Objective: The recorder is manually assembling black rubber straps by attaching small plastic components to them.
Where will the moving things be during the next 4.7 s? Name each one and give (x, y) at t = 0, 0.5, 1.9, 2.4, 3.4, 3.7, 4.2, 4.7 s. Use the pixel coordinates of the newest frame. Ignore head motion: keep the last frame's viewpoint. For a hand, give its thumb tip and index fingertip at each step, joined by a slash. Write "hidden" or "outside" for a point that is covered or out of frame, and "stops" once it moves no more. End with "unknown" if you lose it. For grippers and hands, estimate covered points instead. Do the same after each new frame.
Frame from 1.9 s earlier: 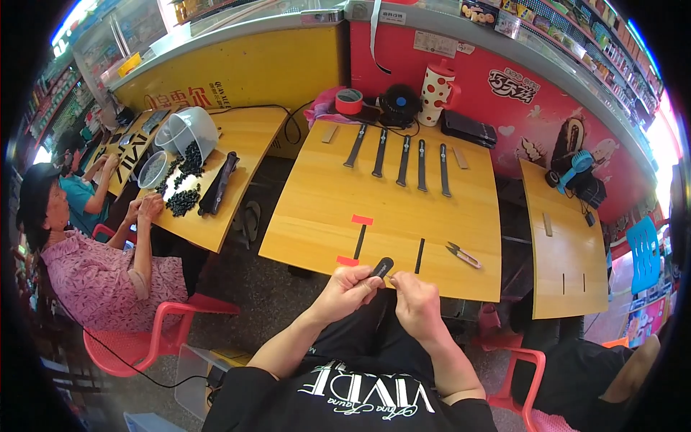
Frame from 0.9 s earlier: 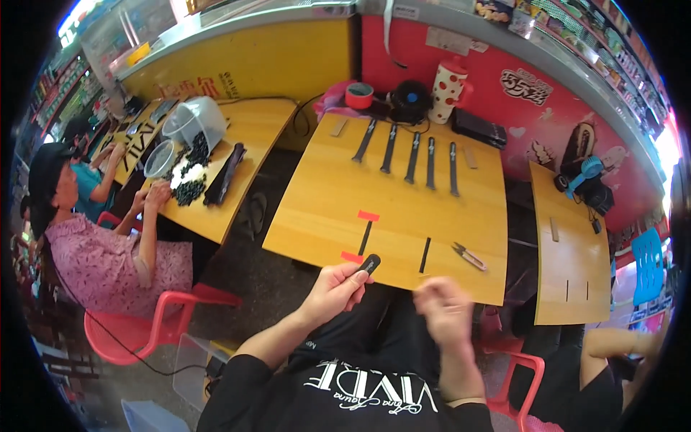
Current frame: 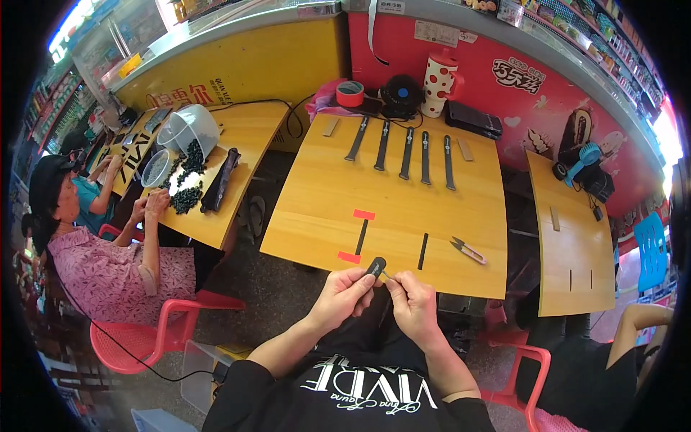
stack of black rubber straps: (374, 270) (381, 282) (384, 289) (379, 291) (293, 212) stops
black rubber strap: hidden hidden (369, 332) (367, 332) (378, 306) (407, 277) (332, 131) (348, 127)
thin metal pick tool: (388, 276) hidden (384, 304) (378, 309) hidden hidden hidden hidden
left hand: (371, 276)/(380, 285) (380, 289)/(378, 292) (379, 282)/(384, 292) (380, 284)/(381, 300) (342, 217)/(345, 205) (387, 283)/(385, 284) (330, 132)/(324, 139) (342, 133)/(335, 137)
right hand: (389, 281)/(395, 285) (388, 280)/(394, 288) (383, 301)/(398, 302) (376, 308)/(398, 312) (414, 296)/(429, 301) (435, 265)/(441, 274) (456, 248)/(458, 258) (452, 251)/(455, 260)

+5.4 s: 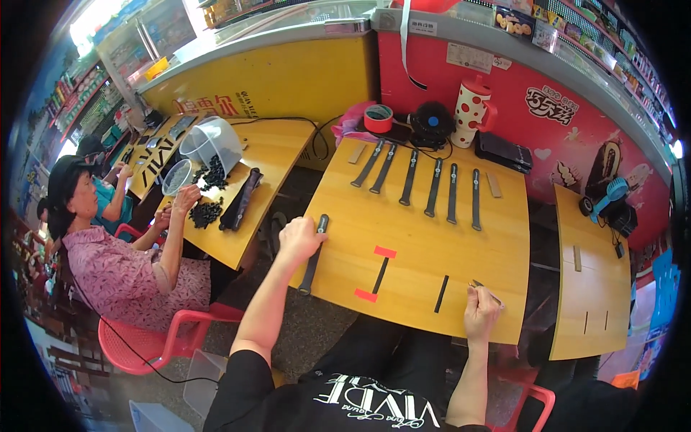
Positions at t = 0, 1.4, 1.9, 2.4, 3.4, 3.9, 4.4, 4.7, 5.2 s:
stack of black rubber straps: (314, 255) (395, 346) (400, 345) (397, 345) (369, 346) (395, 338) (395, 338) (399, 343) (401, 348)
thin metal pick tool: hidden (406, 323) (409, 323) (402, 330) (411, 348) (403, 335) (407, 334) (407, 341) hidden
left hand: (324, 234)/(309, 232) (391, 317)/(396, 316) (394, 319)/(397, 319) (393, 328)/(388, 331) (366, 338)/(365, 343) (388, 335)/(389, 337) (390, 335)/(391, 338) (394, 342)/(393, 342) (394, 340)/(401, 341)
right hand: (472, 288)/(475, 297) (412, 333)/(413, 332) (414, 336)/(415, 333) (416, 335)/(412, 334) (424, 359)/(419, 362) (405, 344)/(405, 347) (409, 343)/(408, 346) (407, 345)/(409, 346) (405, 343)/(414, 354)

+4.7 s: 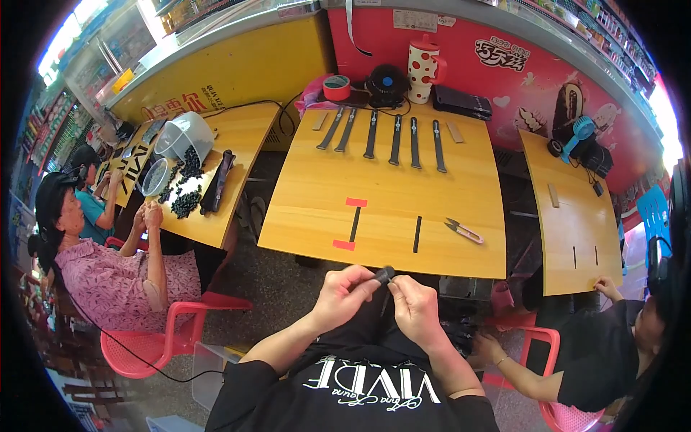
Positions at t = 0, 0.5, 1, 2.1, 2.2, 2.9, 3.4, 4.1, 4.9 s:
stack of black rubber straps: (380, 278) (383, 284) (387, 285) (361, 292) (361, 292) (235, 218) (291, 214) stops
black rubber strap: hidden (371, 313) (371, 319) (378, 326) (378, 326) (349, 331) (411, 299) (475, 152) (467, 139)
thin metal pick tool: (391, 281) hidden hidden hidden hidden hidden hidden (488, 121) (461, 119)
left hand: (378, 283)/(377, 284) (377, 280)/(385, 282) (379, 283)/(386, 286) (362, 297)/(368, 299) (362, 296)/(368, 299) (219, 194)/(220, 198) (297, 173)/(294, 176) (474, 191)/(479, 205) (464, 170)/(470, 177)
right hand: (392, 285)/(394, 286) (389, 283)/(400, 294) (389, 285)/(397, 294) (361, 308)/(383, 309) (360, 308)/(382, 310) (373, 363)/(383, 341) (463, 275)/(460, 287) (488, 125)/(487, 140) (461, 122)/(465, 130)

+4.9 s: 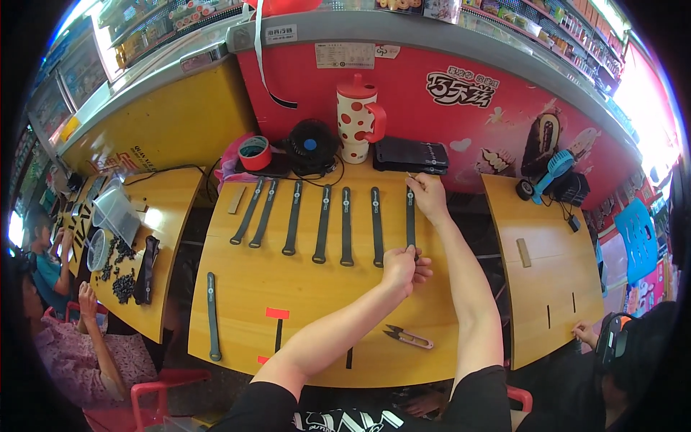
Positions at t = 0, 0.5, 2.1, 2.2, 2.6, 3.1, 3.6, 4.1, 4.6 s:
stack of black rubber straps: (213, 316) (213, 316) (302, 407) (302, 407) (307, 407) (305, 406) (304, 401) (306, 399) (314, 409)
black rubber strap: (410, 221) (404, 231) (393, 261) stops
thin metal pick tool: (408, 176) hidden (323, 402) (324, 402) (326, 400) (326, 399) (322, 399) (317, 400) hidden
left hand: (411, 246)/(420, 252) (413, 259)/(419, 267) (301, 394)/(319, 394) (303, 395)/(320, 395) (305, 395)/(323, 399) (305, 394)/(322, 400) (308, 395)/(320, 401) (311, 402)/(316, 407) (314, 412)/(318, 419)
right hand: (408, 180)/(413, 188) (395, 189)/(404, 187) (329, 408)/(328, 407) (330, 408)/(329, 407) (331, 407)/(331, 407) (331, 405)/(330, 405) (335, 408)/(332, 406) (329, 408)/(323, 404) (324, 412)/(319, 414)

